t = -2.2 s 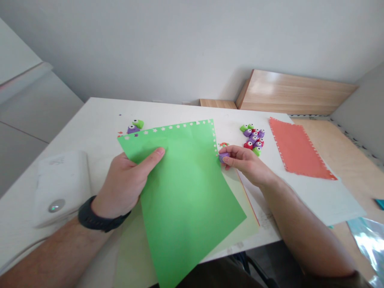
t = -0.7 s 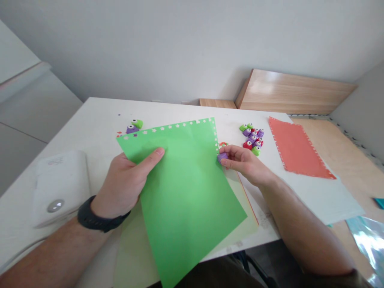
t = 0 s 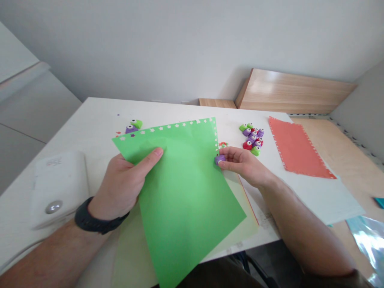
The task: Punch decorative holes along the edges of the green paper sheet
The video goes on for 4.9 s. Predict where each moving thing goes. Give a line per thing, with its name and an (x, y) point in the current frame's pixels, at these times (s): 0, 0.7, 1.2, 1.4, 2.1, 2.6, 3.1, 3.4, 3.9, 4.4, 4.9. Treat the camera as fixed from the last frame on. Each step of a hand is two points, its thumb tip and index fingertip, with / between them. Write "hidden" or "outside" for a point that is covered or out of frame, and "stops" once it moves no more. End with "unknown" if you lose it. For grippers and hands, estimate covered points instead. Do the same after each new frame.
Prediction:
green paper sheet: (184, 185) (184, 185) (187, 182) (186, 174) (183, 177) stops
purple monster hole punch: (220, 160) (221, 161) (224, 157) (226, 153) (223, 155) stops
left hand: (165, 153)/(163, 145) (165, 154)/(164, 145) (169, 159)/(165, 144) (170, 158)/(171, 145) (169, 157)/(170, 145) (171, 161)/(170, 148) (172, 160)/(172, 147) stops
right hand: (218, 165)/(217, 156) (218, 167)/(218, 157) (219, 162)/(219, 154) (221, 157)/(221, 148) (219, 162)/(219, 152) (219, 162)/(219, 153) (218, 163)/(220, 154) (219, 164)/(220, 153) (218, 165)/(219, 155) stops

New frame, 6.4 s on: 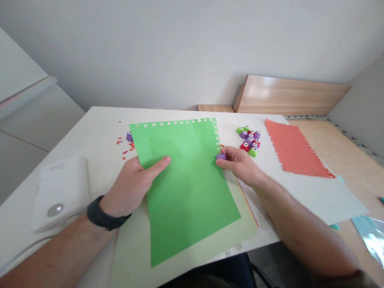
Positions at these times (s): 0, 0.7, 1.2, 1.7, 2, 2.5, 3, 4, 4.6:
purple monster hole punch: (221, 158) (225, 151) (228, 146) (229, 144) (232, 143) (232, 141) (233, 146) (239, 145) (265, 154)
right hand: (214, 162)/(218, 159) (220, 153)/(219, 150) (223, 148)/(223, 146) (224, 148)/(225, 140) (229, 149)/(231, 137) (233, 146)/(233, 136) (232, 149)/(229, 141) (239, 144)/(239, 141) (267, 152)/(266, 151)

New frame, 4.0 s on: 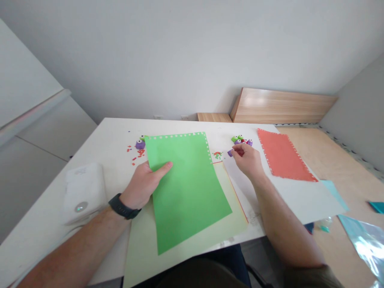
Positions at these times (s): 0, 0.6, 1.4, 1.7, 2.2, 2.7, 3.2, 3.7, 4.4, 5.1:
green paper sheet: (184, 182) (185, 187) (185, 192) (186, 198) (184, 211) (184, 213) (186, 199) (187, 187) (185, 180) (184, 172)
purple monster hole punch: (233, 152) (255, 160) (253, 157) stops
purple monster hole punch: (140, 144) (140, 144) (140, 144) (140, 144) (140, 144) (138, 146) (180, 133) (219, 151) (215, 157) (218, 151)
left hand: (174, 162)/(173, 157) (174, 165)/(174, 158) (175, 167)/(176, 160) (175, 170)/(179, 164) (174, 171)/(176, 169) (173, 171)/(176, 168) (173, 169)/(177, 165) (173, 164)/(173, 156) (172, 161)/(171, 153) (171, 161)/(170, 155)
right hand: (232, 151)/(232, 149) (255, 158)/(255, 158) (244, 158)/(250, 151) (198, 157)/(199, 149) (139, 145)/(130, 139) (138, 143)/(136, 141) (174, 138)/(177, 123) (216, 154)/(217, 148) (212, 161)/(213, 157) (216, 153)/(217, 152)

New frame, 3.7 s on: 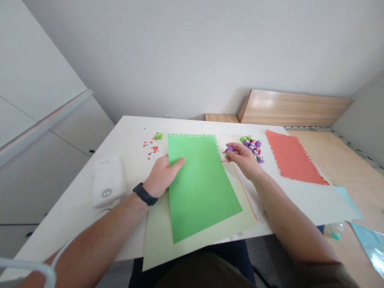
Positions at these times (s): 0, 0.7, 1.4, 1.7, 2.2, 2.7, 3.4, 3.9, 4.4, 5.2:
green paper sheet: (199, 181) (199, 175) (197, 167) (196, 164) (197, 164) (196, 164) (197, 165) stops
purple monster hole punch: (229, 150) (225, 155) (229, 150) (229, 149) (228, 151) (227, 153) (226, 155) stops
right hand: (227, 152)/(227, 146) (223, 158)/(224, 155) (228, 151)/(228, 150) (230, 149)/(229, 148) (228, 149)/(228, 151) (227, 151)/(227, 151) (225, 156)/(225, 153) (223, 159)/(223, 154) stops

